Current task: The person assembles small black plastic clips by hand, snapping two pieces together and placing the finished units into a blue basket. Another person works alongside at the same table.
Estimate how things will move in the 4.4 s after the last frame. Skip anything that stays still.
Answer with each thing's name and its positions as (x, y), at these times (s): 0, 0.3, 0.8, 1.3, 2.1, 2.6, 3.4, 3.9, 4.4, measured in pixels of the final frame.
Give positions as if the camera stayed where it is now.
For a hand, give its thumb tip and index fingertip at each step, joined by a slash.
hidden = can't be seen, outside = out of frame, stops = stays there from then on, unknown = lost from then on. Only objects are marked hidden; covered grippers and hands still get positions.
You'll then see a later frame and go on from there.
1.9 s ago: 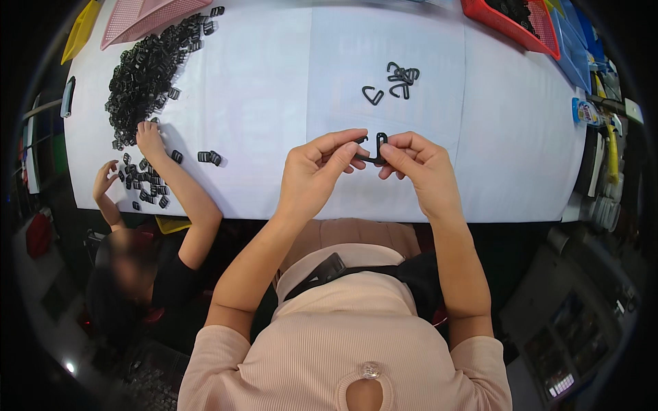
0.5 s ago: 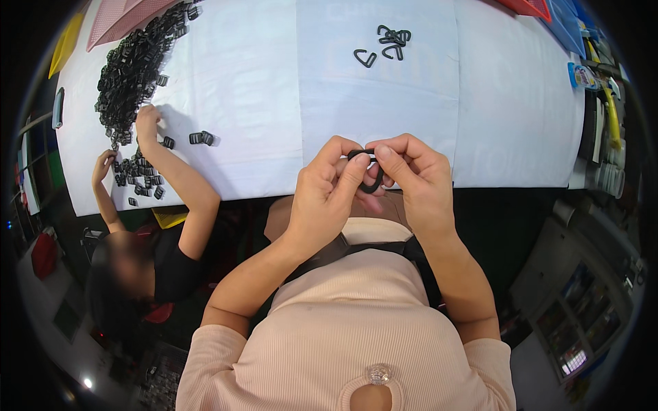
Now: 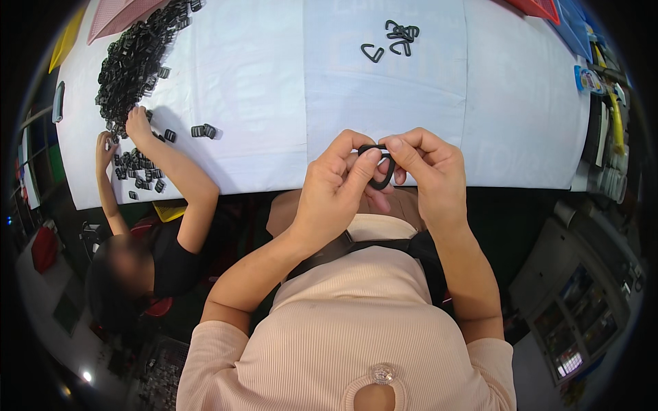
black plastic hook clip: (376, 165) (372, 160) (383, 141) (378, 141) (326, 133) (348, 118) (363, 165) (379, 192) (366, 162)
black plastic hook clip: (372, 52) (372, 52) (372, 52) (372, 52) (372, 52) (387, 94) (408, 154) (418, 159) (410, 153)
left hand: (375, 150)/(383, 156) (363, 142)/(386, 170) (354, 136)/(363, 156) (353, 135)/(367, 153) (317, 102)/(338, 124) (353, 83)/(362, 101) (394, 150)/(390, 171) (399, 150)/(399, 180) (395, 147)/(390, 161)
right hand: (392, 142)/(383, 149) (387, 145)/(379, 139) (409, 124)/(387, 136) (395, 144)/(385, 137) (377, 66)/(385, 57) (401, 81)/(400, 84) (425, 158)/(415, 140) (437, 148)/(430, 137) (444, 140)/(414, 140)

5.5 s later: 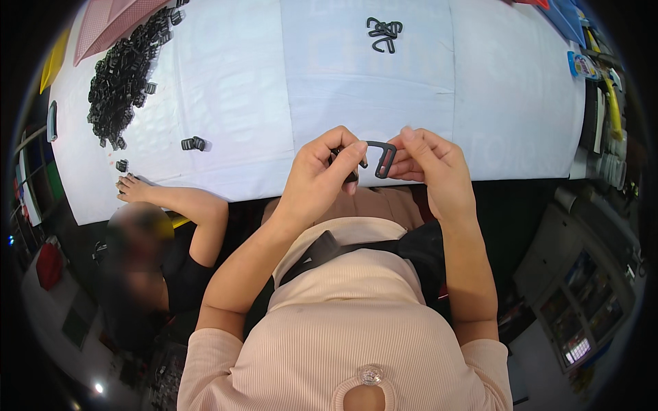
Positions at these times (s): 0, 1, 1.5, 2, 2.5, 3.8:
black plastic hook clip: (342, 165) (322, 141) hidden hidden hidden hidden
black plastic hook clip: (377, 158) (323, 138) hidden hidden hidden hidden
black plastic hook clip: (382, 45) (384, 49) (393, 112) (401, 175) (404, 186) (380, 194)
left hand: (361, 142)/(361, 163) (335, 108)/(342, 128) (378, 107)/(380, 135) (389, 173)/(376, 199) (386, 180)/(380, 203) (360, 179)/(362, 206)
right hand: (405, 130)/(390, 148) (391, 58)/(391, 42) (406, 98)/(391, 96) (412, 177)/(401, 178) (418, 188)/(404, 187) (402, 183)/(397, 166)

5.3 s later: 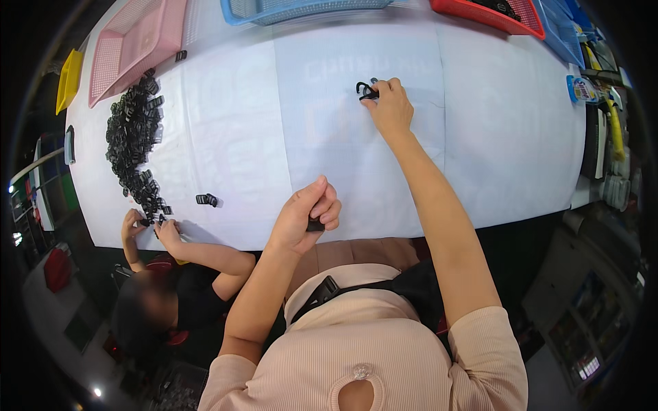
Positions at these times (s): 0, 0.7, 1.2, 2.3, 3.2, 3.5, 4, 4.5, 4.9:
black plastic hook clip: (315, 223) (325, 230) (329, 257) hidden hidden hidden hidden hidden hidden
black plastic hook clip: (374, 89) (365, 232) (368, 267) (369, 263) (360, 248) (349, 249) (351, 232) (352, 160) (342, 71)
left hand: (318, 176)/(328, 199) (359, 222)/(352, 232) (361, 250)/(353, 261) (351, 247)/(359, 256) (350, 235)/(352, 244) (332, 207)/(348, 237) (339, 209)/(341, 230) (335, 134)/(347, 163) (325, 43)/(348, 44)
right hand: (367, 96)/(375, 88) (392, 210)/(378, 210) (388, 250)/(374, 243) (395, 257)/(380, 252) (363, 248)/(369, 242) (353, 250)/(358, 245) (347, 237)/(355, 236) (356, 166)/(359, 174) (355, 91)/(363, 70)

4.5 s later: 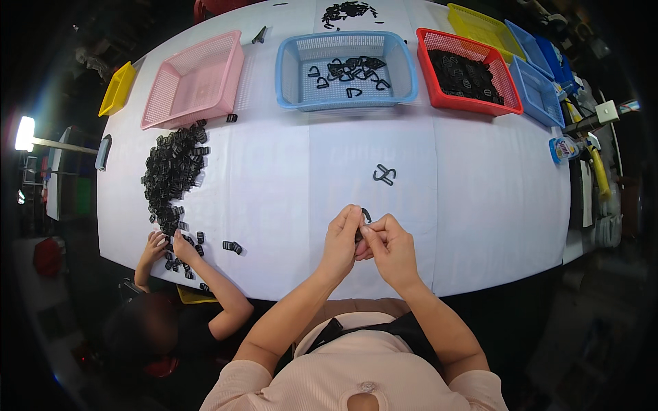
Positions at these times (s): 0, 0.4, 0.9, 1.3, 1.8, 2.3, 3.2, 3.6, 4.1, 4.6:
black plastic hook clip: (364, 223) (360, 159) (327, 76) hidden hidden hidden hidden hidden hidden hidden
black plastic hook clip: (382, 175) (382, 175) (382, 175) (378, 173) (363, 237) (380, 296) (342, 291) (339, 289) (345, 311) (345, 304)
left hand: (353, 204)/(360, 225) (350, 135)/(366, 137) (311, 64)/(314, 67) (339, 160)/(344, 168) (351, 234)/(353, 254) (371, 290)/(366, 305) (325, 282)/(329, 296) (323, 281)/(328, 297) (341, 295)/(339, 315) (345, 293)/(339, 311)
right hand: (366, 228)/(368, 235) (369, 175)/(376, 159) (398, 181)/(398, 179) (379, 182)/(384, 176) (378, 244)/(368, 234) (381, 273)/(378, 268) (399, 390)/(402, 381) (397, 378)/(397, 366) (367, 308)/(363, 296) (366, 298)/(363, 282)

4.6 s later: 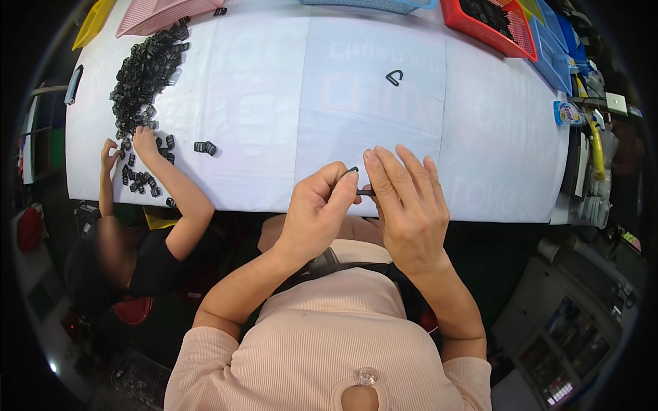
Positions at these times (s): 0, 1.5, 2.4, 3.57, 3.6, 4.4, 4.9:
black plastic hook clip: (360, 183) (390, 199) (387, 185) (374, 175) (375, 173) (367, 163) (362, 178)
left hand: (355, 175)/(343, 203) (373, 192)/(368, 215) (356, 166)/(368, 196) (367, 166)/(366, 177) (366, 165)/(365, 176) (356, 158)/(358, 175) (359, 170)/(363, 188)
right hand: (381, 186)/(379, 163) (388, 171)/(382, 176) (402, 197)/(400, 190) (390, 178)/(380, 170) (388, 179)/(378, 170) (383, 185)/(382, 156) (378, 189)/(376, 170)

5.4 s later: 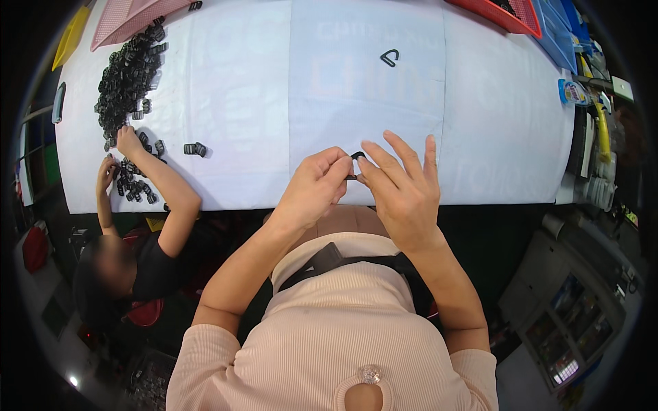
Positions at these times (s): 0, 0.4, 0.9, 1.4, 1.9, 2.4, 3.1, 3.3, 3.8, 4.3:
black plastic hook clip: (356, 166) (354, 127) (349, 104) (342, 134) hidden hidden hidden hidden hidden hidden
black plastic hook clip: (390, 58) (390, 58) (388, 59) (395, 102) (403, 171) (378, 195) (384, 194) (378, 185) (374, 188) (333, 161)
left hand: (350, 157)/(352, 176) (341, 122)/(354, 135) (317, 79)/(358, 92) (369, 121)/(368, 127) (388, 154)/(389, 176) (369, 172)/(355, 192) (380, 172)/(373, 188) (373, 166)/(373, 186) (366, 193)/(362, 187) (314, 155)/(341, 169)
right hand: (369, 176)/(368, 163) (364, 135)/(368, 127) (392, 70)/(390, 54) (396, 100)/(391, 121) (425, 182)/(418, 154) (395, 193)/(389, 165) (394, 186)/(381, 162) (394, 181)/(387, 173) (382, 187)/(393, 183) (367, 180)/(372, 150)

